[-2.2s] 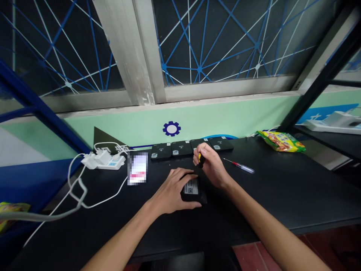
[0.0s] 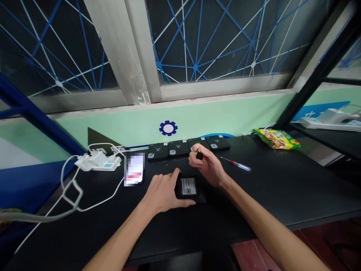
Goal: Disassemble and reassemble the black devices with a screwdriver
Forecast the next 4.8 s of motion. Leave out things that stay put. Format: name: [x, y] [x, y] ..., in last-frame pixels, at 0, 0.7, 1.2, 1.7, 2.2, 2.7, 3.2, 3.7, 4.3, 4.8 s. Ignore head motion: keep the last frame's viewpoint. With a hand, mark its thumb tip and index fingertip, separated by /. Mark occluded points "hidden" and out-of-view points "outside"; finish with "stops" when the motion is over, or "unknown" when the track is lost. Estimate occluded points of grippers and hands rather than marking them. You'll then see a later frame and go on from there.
left hand: [194, 203]/[180, 173] [191, 189]/[179, 175] [187, 182]/[186, 171] stops
right hand: [199, 147]/[196, 153] [200, 146]/[197, 155] [199, 147]/[196, 153] [200, 147]/[198, 154] [200, 148]/[198, 156] [201, 148]/[198, 155] [200, 149]/[197, 156] [202, 147]/[196, 156] [200, 147]/[195, 158] [201, 146]/[196, 161]

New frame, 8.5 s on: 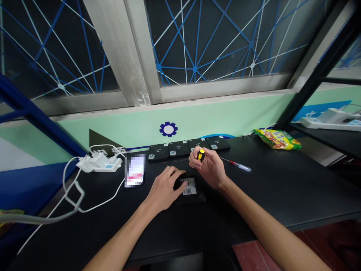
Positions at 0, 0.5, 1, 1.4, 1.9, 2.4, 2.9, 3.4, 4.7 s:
right hand: [202, 148]/[199, 159] [203, 148]/[198, 157] [203, 147]/[197, 157] [202, 146]/[196, 159] [202, 147]/[195, 158] [201, 150]/[197, 156] [202, 148]/[196, 155] [200, 148]/[196, 156] [210, 145]/[211, 155]

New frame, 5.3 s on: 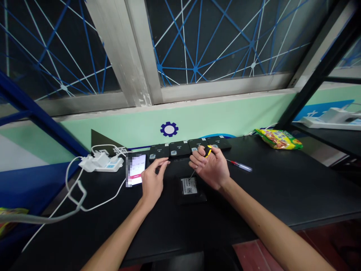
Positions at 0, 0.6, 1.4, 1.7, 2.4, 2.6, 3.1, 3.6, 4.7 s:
yellow and black screwdriver: [206, 154] [205, 155] [204, 155] [204, 155] [204, 155] [204, 156] [204, 161] [200, 164] [198, 164]
left hand: [167, 162]/[169, 159] [168, 165]/[170, 165] [165, 166]/[169, 164] [166, 166]/[169, 163] [178, 171]/[179, 169] [191, 189]/[190, 171] [192, 197]/[190, 176] [194, 190]/[185, 175] [191, 184]/[184, 176]
right hand: [207, 146]/[209, 155] [205, 147]/[206, 157] [205, 147]/[207, 157] [204, 147]/[206, 158] [205, 147]/[207, 158] [205, 147]/[207, 158] [201, 150]/[201, 163] [198, 153]/[197, 171] [197, 155]/[197, 169]

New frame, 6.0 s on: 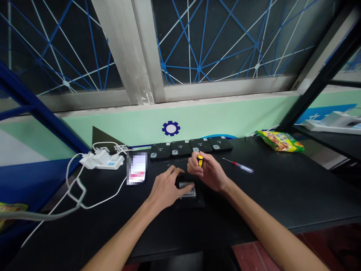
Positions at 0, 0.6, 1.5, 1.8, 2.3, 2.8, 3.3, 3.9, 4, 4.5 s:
yellow and black screwdriver: [200, 162] [201, 162] [200, 161] [200, 161] [200, 161] [199, 161] [200, 161] [206, 160] [209, 159] [212, 158]
left hand: [193, 184]/[186, 175] [192, 184]/[186, 175] [192, 184]/[185, 174] [192, 184]/[185, 175] [192, 184]/[185, 175] [192, 184]/[185, 175] [192, 184]/[185, 175] [191, 184]/[190, 176] [192, 185]/[191, 177] [193, 184]/[193, 184]
right hand: [199, 151]/[199, 166] [201, 151]/[203, 170] [201, 155]/[200, 164] [202, 154]/[198, 165] [202, 155]/[198, 164] [201, 155]/[198, 162] [202, 155]/[199, 164] [204, 148]/[207, 169] [207, 146]/[210, 167] [210, 146]/[215, 165]

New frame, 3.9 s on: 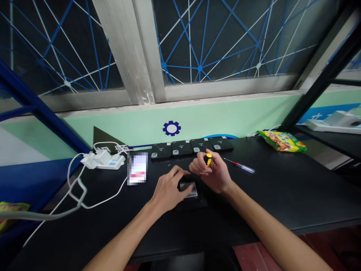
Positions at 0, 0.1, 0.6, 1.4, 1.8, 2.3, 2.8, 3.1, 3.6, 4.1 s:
tiny screw: hidden hidden [194, 182] [173, 161] [169, 165] stops
left hand: [192, 184]/[191, 176] [193, 185]/[192, 177] [194, 184]/[194, 185] [171, 165]/[175, 162] [166, 166]/[167, 166] [166, 167]/[170, 166] [165, 167]/[168, 164] [165, 167]/[168, 163] [177, 168]/[179, 166] [197, 202]/[196, 177]
right hand: [206, 147]/[208, 169] [208, 146]/[211, 167] [211, 146]/[217, 165] [208, 147]/[213, 165] [207, 148]/[212, 166] [207, 148]/[211, 165] [207, 148]/[211, 165] [207, 148]/[211, 164] [207, 148]/[210, 164] [212, 143]/[210, 155]

